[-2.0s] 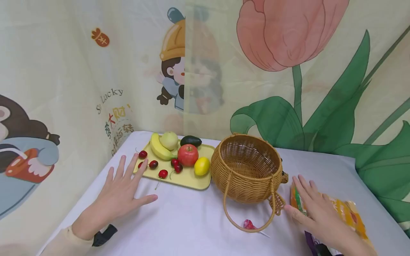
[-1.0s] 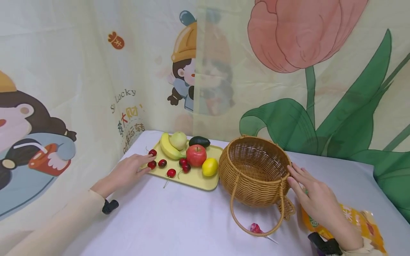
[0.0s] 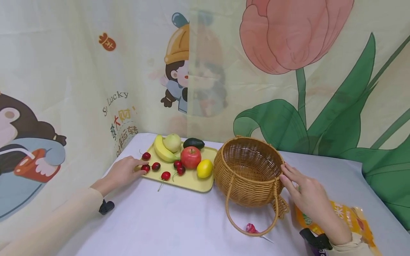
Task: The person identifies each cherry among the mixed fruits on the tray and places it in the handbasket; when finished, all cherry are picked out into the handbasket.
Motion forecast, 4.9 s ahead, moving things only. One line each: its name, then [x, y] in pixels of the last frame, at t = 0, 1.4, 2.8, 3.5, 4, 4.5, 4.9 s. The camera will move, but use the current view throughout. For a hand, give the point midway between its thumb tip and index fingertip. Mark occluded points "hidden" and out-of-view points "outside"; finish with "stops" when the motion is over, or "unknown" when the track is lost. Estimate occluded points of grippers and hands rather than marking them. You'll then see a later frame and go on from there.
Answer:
red cherry: [145, 169] [179, 141] [262, 156] [265, 166] [263, 180] stops
left hand: [146, 168] [180, 144] [263, 157] [265, 168] [264, 168] [264, 168] [272, 164]

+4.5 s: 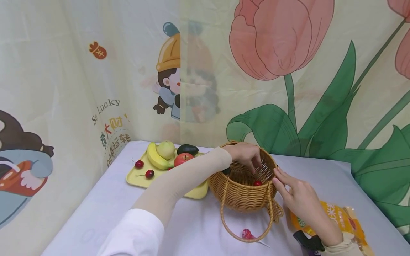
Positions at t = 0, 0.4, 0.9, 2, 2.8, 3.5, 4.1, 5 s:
dark red cherry: [139, 164] [139, 164] [139, 164] [139, 164] [140, 164] [140, 163] [146, 136] [221, 129]
left hand: [258, 172] [265, 168] [247, 137] [136, 162] [140, 166] [140, 165] [146, 137] [221, 132]

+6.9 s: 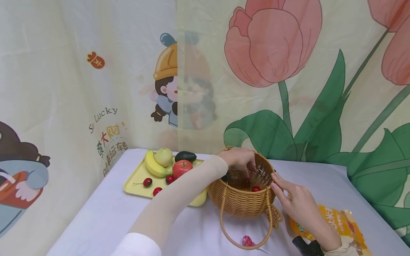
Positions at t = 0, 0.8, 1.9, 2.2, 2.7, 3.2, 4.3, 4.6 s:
dark red cherry: [247, 182] hidden [232, 181] stops
left hand: [253, 176] [251, 177] [232, 152] [197, 153] [145, 176] [148, 185] stops

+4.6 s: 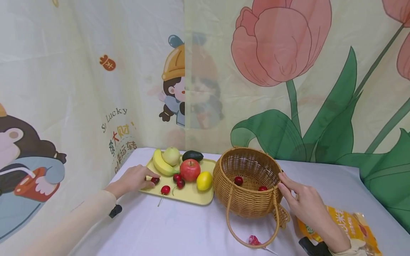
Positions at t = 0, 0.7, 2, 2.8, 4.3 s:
dark red cherry: [155, 180] [161, 148] [249, 150] [258, 170] [260, 183]
left hand: [156, 183] [162, 150] [250, 153] [260, 173] [257, 173]

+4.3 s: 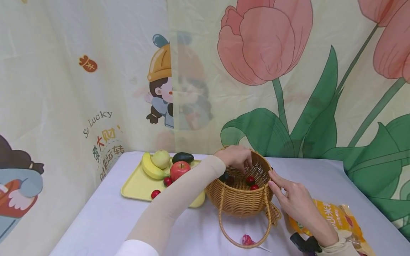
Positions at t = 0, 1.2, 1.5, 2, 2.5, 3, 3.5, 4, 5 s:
bright red cherry: [156, 194] [156, 194] [156, 194] [156, 194] [157, 194] [157, 193] [157, 193] [157, 193] [176, 149]
left hand: [248, 172] [199, 142] [166, 155] [153, 191] [157, 195] [157, 196] [156, 196] [157, 196] [175, 150]

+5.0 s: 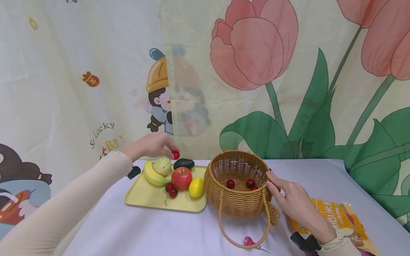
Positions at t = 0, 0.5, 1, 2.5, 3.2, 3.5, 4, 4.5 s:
bright red cherry: [176, 155] [216, 147] [244, 162] [241, 189] stops
left hand: [175, 156] [216, 148] [245, 162] [249, 177] [250, 176] [249, 168] [208, 143] [161, 170]

